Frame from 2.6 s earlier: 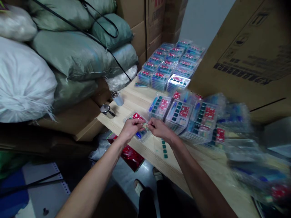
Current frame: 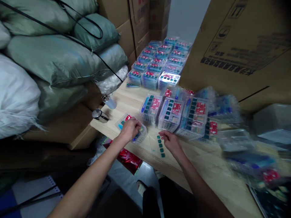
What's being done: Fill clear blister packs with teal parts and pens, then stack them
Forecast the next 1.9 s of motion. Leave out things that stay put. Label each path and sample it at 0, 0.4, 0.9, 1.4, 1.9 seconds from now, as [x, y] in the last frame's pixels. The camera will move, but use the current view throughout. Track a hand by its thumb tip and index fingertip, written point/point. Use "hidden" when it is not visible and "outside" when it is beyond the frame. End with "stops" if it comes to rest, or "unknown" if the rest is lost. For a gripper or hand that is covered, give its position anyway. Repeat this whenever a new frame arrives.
clear blister insert with teal parts: [158, 146] [158, 146] [159, 145] [163, 151] [128, 126]
left hand: [139, 128]/[141, 128] [137, 135]/[142, 131] [154, 151]/[153, 145] [154, 154]/[153, 148] [114, 131]/[118, 129]
right hand: [164, 138]/[158, 134] [176, 145]/[170, 141] [169, 149]/[166, 144] [170, 152]/[164, 143] [121, 139]/[120, 126]

